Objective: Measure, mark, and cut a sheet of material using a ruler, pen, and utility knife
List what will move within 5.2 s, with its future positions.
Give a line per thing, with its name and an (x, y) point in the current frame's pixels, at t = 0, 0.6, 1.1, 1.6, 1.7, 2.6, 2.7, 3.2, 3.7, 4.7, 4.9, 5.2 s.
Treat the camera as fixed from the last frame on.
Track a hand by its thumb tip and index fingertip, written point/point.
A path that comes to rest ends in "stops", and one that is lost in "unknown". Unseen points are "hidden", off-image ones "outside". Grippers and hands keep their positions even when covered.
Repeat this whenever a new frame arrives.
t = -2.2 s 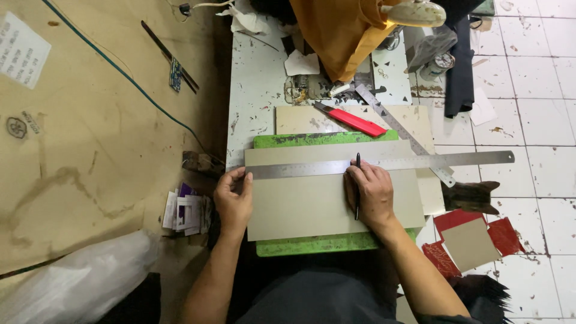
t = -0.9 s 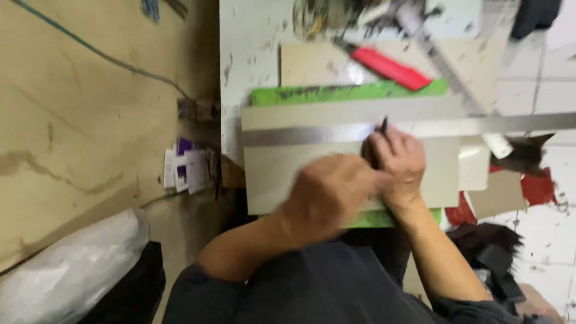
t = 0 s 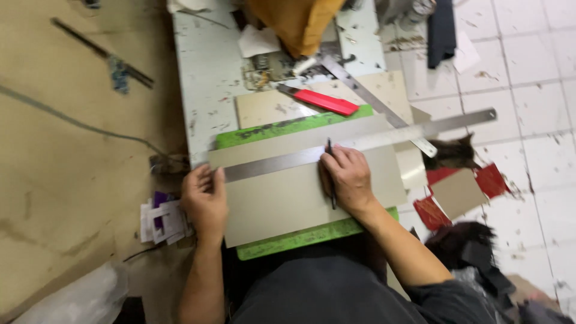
long steel ruler: (358, 143) (356, 147) (357, 146) (358, 145) (359, 145) (365, 143) (365, 143) (382, 143) (397, 141) (387, 143) stops
black pen: (331, 175) (333, 174) (335, 174) (339, 172) (339, 172) (415, 132) (412, 131) (471, 122) (471, 120) (472, 115) stops
left hand: (220, 170)/(206, 168) (215, 173)/(205, 169) (213, 175)/(204, 170) (211, 176)/(203, 171) (212, 175)/(203, 171) (233, 177)/(220, 168) (250, 183)/(238, 172) (301, 193)/(292, 172) (305, 193)/(286, 167) stops
right hand: (321, 161)/(323, 157) (325, 161)/(325, 158) (327, 159)/(326, 156) (336, 157)/(332, 155) (336, 156)/(332, 155) (404, 119)/(406, 116) (402, 118)/(403, 121) (442, 108)/(453, 116) (450, 105)/(462, 117) (445, 105)/(455, 110) stops

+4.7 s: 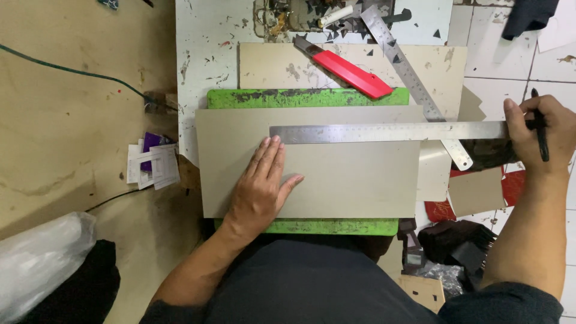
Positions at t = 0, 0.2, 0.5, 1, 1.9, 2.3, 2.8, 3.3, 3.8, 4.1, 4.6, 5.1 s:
long steel ruler: (419, 131) (419, 132) (419, 130) (430, 129) (415, 138) (400, 135) (369, 133) stops
black pen: (540, 125) (541, 125) (541, 123) (539, 127) (535, 134) (480, 132) (469, 128) (457, 130) (455, 129) (455, 129) (455, 128) (457, 125)
left hand: (301, 178)/(283, 146) (301, 178)/(283, 146) (301, 179)/(284, 146) (302, 179)/(285, 148) (286, 178)/(269, 150) (206, 146)/(186, 134) (199, 141)/(192, 129) stops
right hand: (510, 103)/(521, 113) (511, 102)/(522, 111) (511, 101)/(520, 110) (515, 98)/(527, 107) (505, 109)/(517, 119) (452, 107)/(465, 119) (443, 105)/(454, 116) (434, 106)/(444, 117) (430, 104)/(440, 115) (430, 104)/(441, 115) (430, 105)/(440, 116) (436, 102)/(445, 111)

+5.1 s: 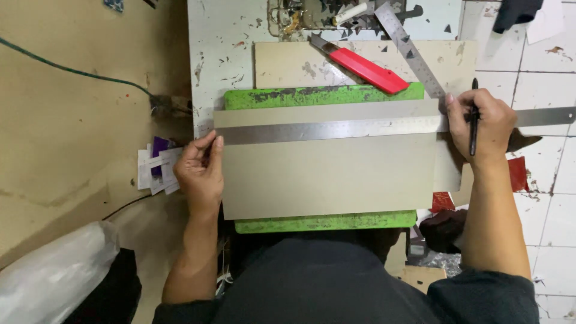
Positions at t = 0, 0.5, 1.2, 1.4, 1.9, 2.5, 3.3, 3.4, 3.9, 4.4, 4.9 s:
long steel ruler: (392, 127) (388, 128) (389, 128) (390, 128) (390, 128) (391, 129) (400, 156) (395, 179) (395, 207) stops
black pen: (473, 117) (446, 114) (421, 114) (419, 115) (419, 115) (418, 117) (482, 149) (483, 171) (481, 198) (469, 204) (502, 222)
left hand: (219, 141)/(214, 133) (221, 141)/(214, 134) (221, 141)/(213, 132) (221, 142)/(213, 132) (222, 141)/(214, 132) (222, 141)/(214, 133) (220, 165)/(208, 150) (221, 192)/(206, 174) (228, 222)/(221, 211) (224, 222)/(222, 213) (225, 214)/(223, 208)
right hand: (452, 96)/(460, 104) (401, 109)/(391, 119) (371, 122)/(375, 115) (372, 121)/(376, 115) (373, 121)/(376, 116) (373, 122)/(377, 117) (456, 121)/(464, 134) (455, 144)/(463, 156) (455, 167)/(465, 178) (445, 165)/(454, 178) (477, 192)/(464, 169)

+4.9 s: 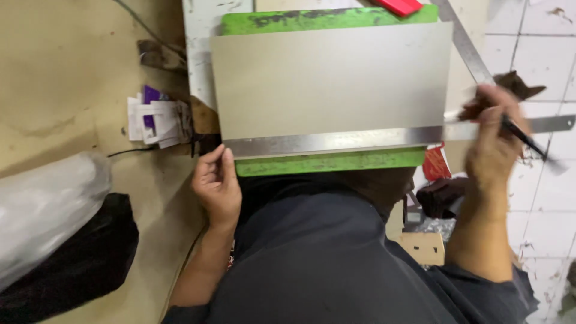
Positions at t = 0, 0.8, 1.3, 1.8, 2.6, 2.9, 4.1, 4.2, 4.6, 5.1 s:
long steel ruler: (402, 136) (398, 139) (386, 137) (383, 138) (383, 137) (384, 138) (400, 141) stops
black pen: (522, 137) (374, 132) (352, 133) (345, 134) (341, 135) (340, 135) (447, 124) (440, 125) (430, 125) (427, 127)
right hand: (497, 106)/(481, 89) (329, 143)/(332, 136) (308, 142)/(310, 138) (304, 143)/(306, 139) (299, 141)/(302, 136) (301, 141)/(301, 136) (396, 129)/(404, 123) (390, 131)/(397, 126) (384, 132)/(387, 125) (382, 132)/(386, 124)

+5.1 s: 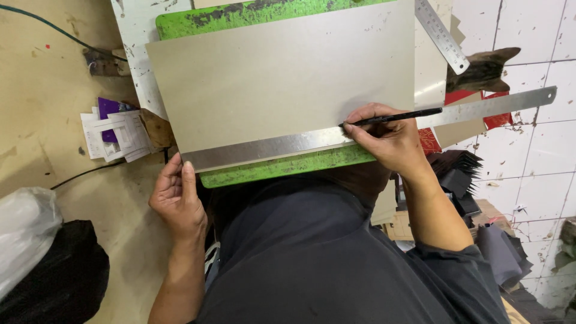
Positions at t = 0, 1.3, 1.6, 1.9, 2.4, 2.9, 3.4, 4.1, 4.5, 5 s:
long steel ruler: (372, 130) (373, 129) (372, 129) (367, 128) (386, 54) outside outside outside stops
black pen: (392, 118) (391, 118) (409, 112) (443, 121) (501, 77) outside outside outside outside outside
red utility knife: outside outside outside outside outside outside outside outside outside (557, 106)
stack of grey cardboard sheets: (291, 89) (291, 89) (291, 89) (291, 89) (291, 89) (291, 89) (291, 89) (291, 89) (285, 97) (300, 120)
left hand: (187, 167)/(177, 157) (187, 167)/(177, 157) (188, 167)/(176, 157) (186, 163)/(179, 151) (169, 158)/(172, 139) (182, 145)/(176, 129) (178, 131)/(171, 118) (171, 90)/(172, 88) (161, 92)/(165, 90) (153, 133)/(142, 124)
right hand: (346, 127)/(350, 119) (347, 125)/(347, 119) (358, 121)/(362, 113) (440, 96)/(442, 86) (482, 29)/(480, 61) outside outside outside outside (507, 81)/(487, 77)

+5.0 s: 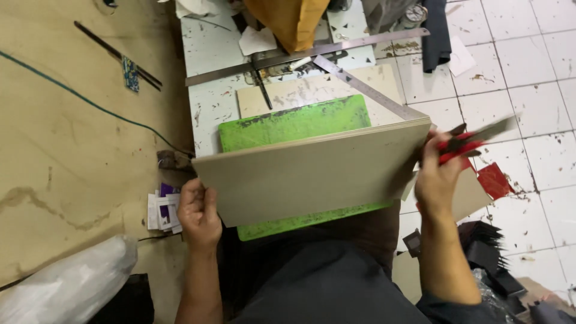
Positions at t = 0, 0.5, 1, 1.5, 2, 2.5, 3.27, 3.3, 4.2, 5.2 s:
red utility knife: (468, 142) (469, 190) (457, 188) (463, 175) (391, 104) (385, 101) (395, 129) (395, 129) (428, 112) (348, 220)
stack of grey cardboard sheets: (311, 173) (322, 182) (319, 181) (319, 177) (309, 162) (307, 160) (307, 159) (308, 159) (308, 158) (310, 153)
short steel ruler: (373, 94) (373, 94) (373, 94) (373, 94) (373, 94) (373, 94) (373, 94) (373, 94) (386, 91) (327, 157)
left hand: (210, 189)/(205, 183) (212, 204)/(201, 193) (212, 203)/(200, 190) (206, 200)/(205, 201) (227, 179)/(224, 182) (228, 179)/(224, 185) (227, 188)/(219, 178) (227, 188)/(219, 178) (314, 141)/(308, 120) (319, 139)/(315, 121)
right hand: (432, 132)/(422, 133) (434, 172)/(440, 151) (423, 171)/(436, 152) (426, 166)/(436, 165) (379, 118)/(383, 121) (374, 114)/(377, 117) (388, 138)/(387, 134) (388, 139)/(387, 136) (422, 123)/(427, 122) (349, 224)/(352, 196)

